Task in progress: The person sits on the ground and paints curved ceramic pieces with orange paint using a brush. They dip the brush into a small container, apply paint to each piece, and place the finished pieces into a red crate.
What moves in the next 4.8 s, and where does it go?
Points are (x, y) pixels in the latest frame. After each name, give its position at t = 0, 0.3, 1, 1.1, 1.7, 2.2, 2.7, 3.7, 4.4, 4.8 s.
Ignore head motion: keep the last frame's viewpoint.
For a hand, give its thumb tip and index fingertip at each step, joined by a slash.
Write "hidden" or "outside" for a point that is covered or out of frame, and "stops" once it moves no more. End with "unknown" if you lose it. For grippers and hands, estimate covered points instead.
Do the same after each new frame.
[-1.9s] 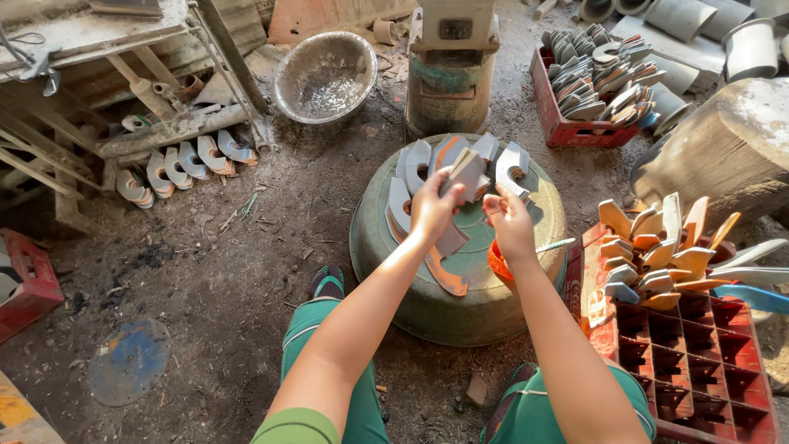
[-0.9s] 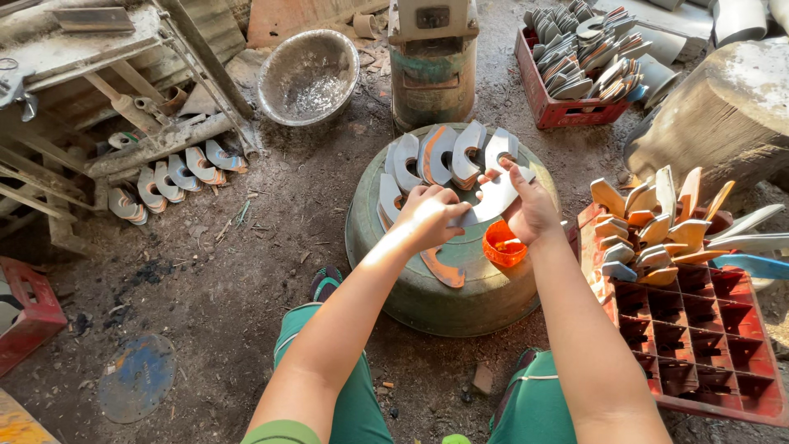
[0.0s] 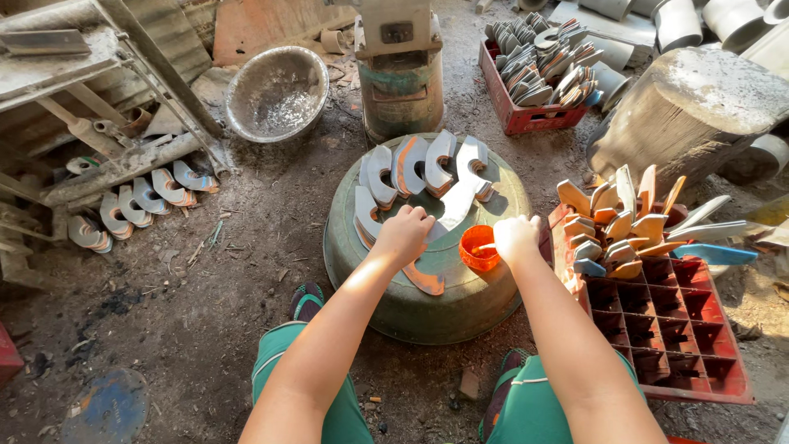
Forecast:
grey curved flat piece: (456, 205) (454, 205) (458, 206) (459, 206) (448, 188) (449, 197) (455, 194) (460, 196) (477, 202) (469, 207)
green and white toothbrush: (489, 247) (485, 242) (509, 238) (511, 237) (530, 225) (515, 223) (531, 201) (509, 214) (513, 221) (505, 211)
left hand: (422, 246)/(431, 221) (419, 248)/(429, 224) (430, 243)/(432, 230) (429, 245)/(433, 232) (422, 239)/(426, 213) (418, 234)/(425, 218) (422, 228)/(430, 216) (424, 232)/(435, 214) (441, 231)/(449, 218) (429, 233)/(436, 227)
right hand: (504, 233)/(503, 237) (504, 227)/(504, 233) (543, 235)/(540, 240) (544, 231)/(541, 237) (557, 236)/(566, 227) (546, 231)/(544, 234) (555, 221)/(553, 210) (534, 227)/(538, 219) (531, 231)/(538, 226) (522, 226)/(528, 225)

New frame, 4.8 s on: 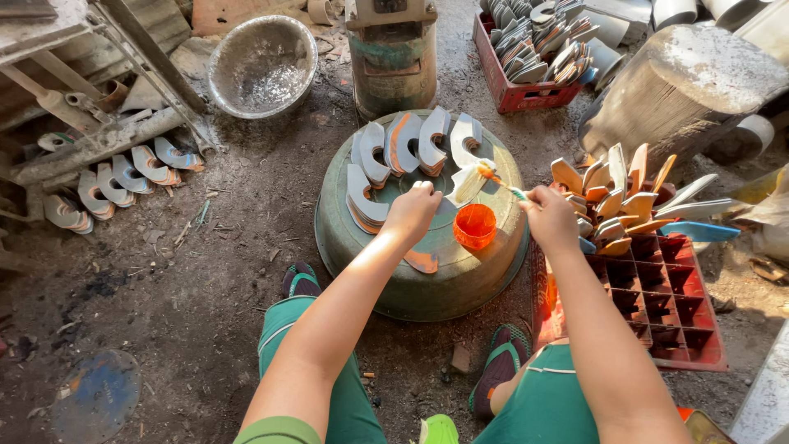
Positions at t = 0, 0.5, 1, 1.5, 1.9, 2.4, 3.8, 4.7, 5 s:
grey curved flat piece: (465, 185) (469, 187) (468, 184) (470, 185) (464, 184) (466, 183) (471, 182) (456, 163) (465, 170)
green and white toothbrush: (505, 186) (489, 198) (495, 193) (518, 185) (518, 185) (520, 186) (499, 196) (479, 207) (513, 185)
left hand: (424, 211)/(432, 204) (426, 211)/(435, 204) (426, 212)/(435, 203) (432, 209)/(441, 197) (425, 210)/(432, 202) (428, 209)/(434, 202) (431, 210)/(444, 198) (434, 207)/(436, 186) (440, 215)/(445, 195)
right hand: (517, 205)/(523, 204) (508, 210)/(512, 205) (511, 211)/(516, 208) (530, 203)/(538, 196) (533, 203)/(537, 196) (536, 202)/(536, 196) (522, 209)/(521, 205) (499, 218)/(500, 211) (529, 199)/(534, 191)

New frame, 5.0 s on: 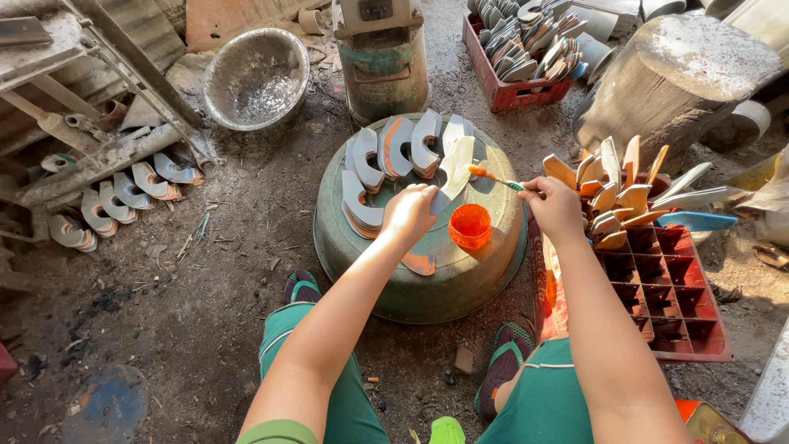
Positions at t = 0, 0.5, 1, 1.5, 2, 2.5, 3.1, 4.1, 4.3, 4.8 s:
grey curved flat piece: (454, 169) (465, 180) (467, 190) (465, 182) (455, 180) (424, 198) (408, 171) (425, 194) stops
green and white toothbrush: (503, 181) (501, 184) (493, 190) (508, 188) (482, 216) (468, 225) (497, 199) (512, 207) (511, 189) (512, 176)
left hand: (432, 215)/(435, 195) (426, 216)/(440, 196) (429, 214)/(438, 203) (427, 221)/(438, 198) (425, 219)/(435, 199) (415, 213)/(429, 211) (402, 185)/(409, 184) (411, 215)/(428, 207) stops
right hand: (520, 194)/(524, 187) (518, 198)/(520, 192) (516, 204)/(516, 198) (529, 204)/(528, 198) (504, 221)/(503, 214) (487, 217)/(486, 223) (524, 206)/(521, 211) (533, 218)/(531, 208) (533, 210)/(531, 201) (532, 200)/(525, 194)

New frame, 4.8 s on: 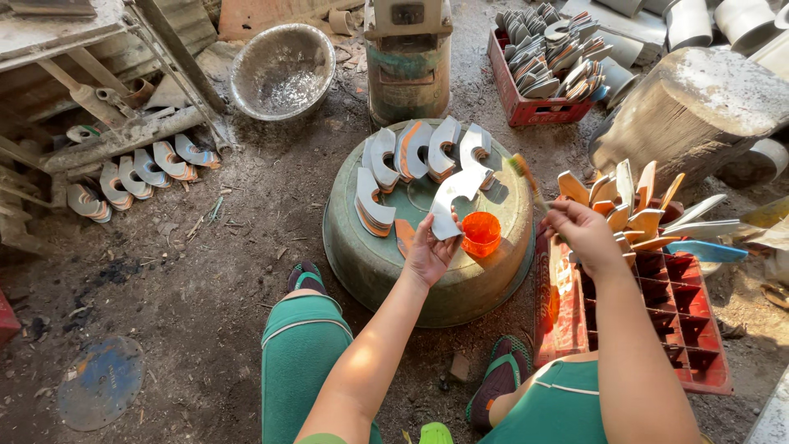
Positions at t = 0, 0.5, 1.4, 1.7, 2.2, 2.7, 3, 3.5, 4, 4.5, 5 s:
green and white toothbrush: (533, 187) (506, 194) (481, 206) (518, 192) (504, 204) (506, 199) (513, 195) (521, 200) (508, 193) stops
right hand: (551, 212)/(544, 206) (518, 215)/(518, 207) (498, 224)/(500, 216) (531, 209)/(531, 197) (520, 222)/(517, 213) (514, 220)/(513, 210) (524, 215)/(520, 204) (538, 213)/(536, 200) (523, 213)/(519, 202) (516, 214)/(513, 203) (525, 211)/(524, 201)

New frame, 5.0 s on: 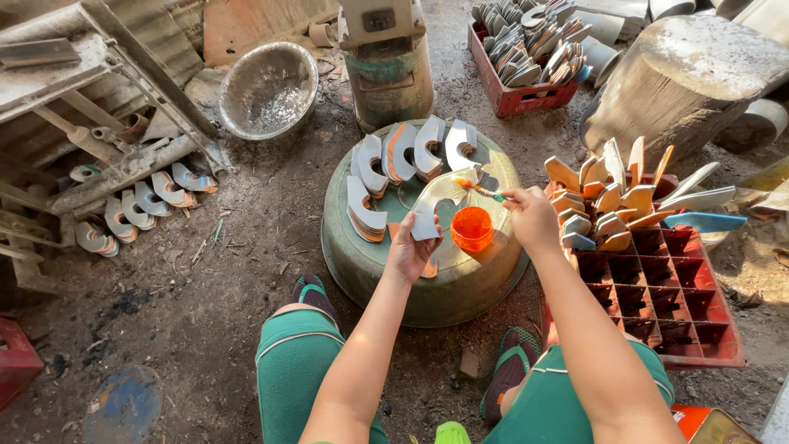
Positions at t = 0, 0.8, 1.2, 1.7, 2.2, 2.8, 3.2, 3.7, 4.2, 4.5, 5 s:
grey curved flat piece: (433, 192) (426, 187) (430, 188) (417, 172) (430, 172) (442, 169) (449, 168) (464, 205) (461, 209) (422, 191) (418, 194)
green and white toothbrush: (486, 192) (474, 204) (491, 188) (520, 179) (490, 174) (467, 176) (493, 168) (490, 172) (477, 170) (488, 218) (487, 208)
left hand: (412, 213)/(430, 210) (404, 208)/(424, 203) (404, 209)/(430, 205) (412, 193)/(418, 194) (399, 219)/(407, 195) (453, 218)/(419, 174) (468, 216)/(404, 182) (425, 222)/(441, 178) (424, 224)/(436, 192) (406, 221)/(394, 198) (415, 226)/(395, 208)
right hand: (505, 202)/(502, 193) (498, 208)/(495, 197) (510, 201)/(506, 192) (534, 188)/(520, 188) (503, 190)/(504, 189) (452, 206)/(460, 205) (468, 198)/(468, 193) (481, 209)/(480, 202) (476, 199)/(475, 190) (507, 222)/(507, 222) (506, 210)/(505, 210)

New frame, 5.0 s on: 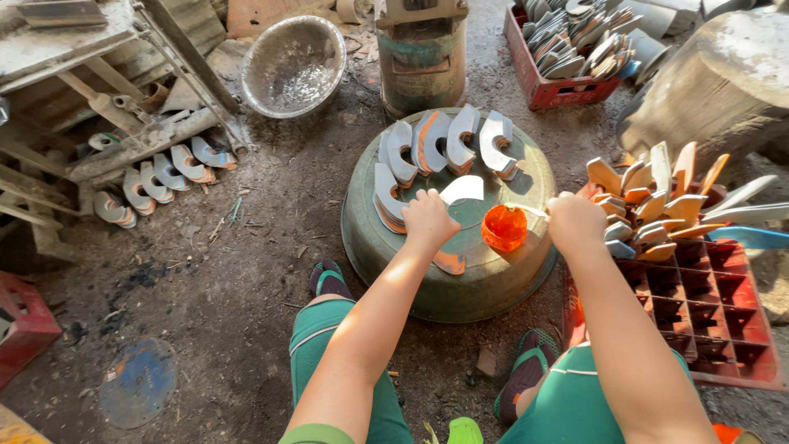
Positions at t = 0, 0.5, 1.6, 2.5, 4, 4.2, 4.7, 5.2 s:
grey curved flat piece: (459, 190) (471, 189) (468, 186) (472, 186) (473, 196) (473, 197) (471, 200) (485, 195)
green and white toothbrush: (530, 210) (534, 231) (567, 189) (541, 241) (566, 183) (580, 177) (601, 167) (518, 226)
left hand: (452, 223)/(433, 203) (467, 224)/(442, 200) (462, 223)/(440, 204) (466, 222)/(445, 201) (467, 230)/(449, 211) (468, 232)/(449, 212) (463, 232)/(445, 211) (472, 224)/(462, 211)
right hand: (551, 213)/(549, 213) (551, 248)/(549, 239) (580, 211)/(569, 219) (562, 250)/(557, 248) (590, 217)/(588, 207) (595, 213)/(601, 198) (610, 206)/(626, 187) (526, 247)/(529, 234)

